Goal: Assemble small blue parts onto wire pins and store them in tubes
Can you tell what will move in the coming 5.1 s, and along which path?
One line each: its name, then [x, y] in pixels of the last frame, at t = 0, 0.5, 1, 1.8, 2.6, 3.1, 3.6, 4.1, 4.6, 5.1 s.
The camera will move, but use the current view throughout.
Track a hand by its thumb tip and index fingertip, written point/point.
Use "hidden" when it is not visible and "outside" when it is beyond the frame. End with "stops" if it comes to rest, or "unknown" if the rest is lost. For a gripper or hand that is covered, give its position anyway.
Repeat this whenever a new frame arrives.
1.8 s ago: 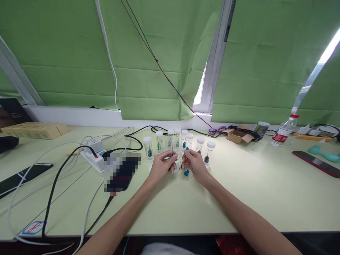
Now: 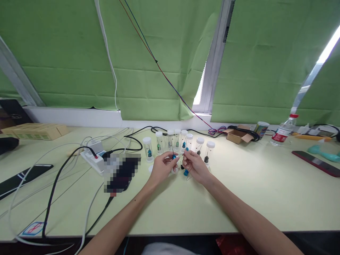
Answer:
right hand: [185, 150]/[187, 157] [185, 150]/[186, 157] [184, 150]/[185, 156] [185, 150]/[182, 152] [187, 149]/[183, 154] [187, 147]/[184, 155] [187, 147]/[185, 156] [187, 149]/[184, 154] stops

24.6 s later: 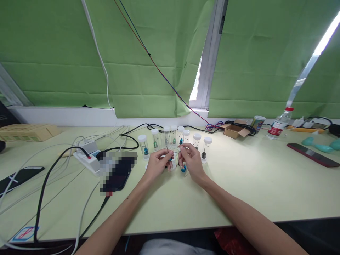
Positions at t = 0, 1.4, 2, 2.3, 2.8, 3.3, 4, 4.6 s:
right hand: [181, 147]/[180, 148] [180, 147]/[184, 156] [179, 149]/[178, 152] [180, 149]/[176, 151] [181, 148]/[177, 151] [181, 148]/[177, 152] [179, 149]/[178, 153] [180, 149]/[180, 155]

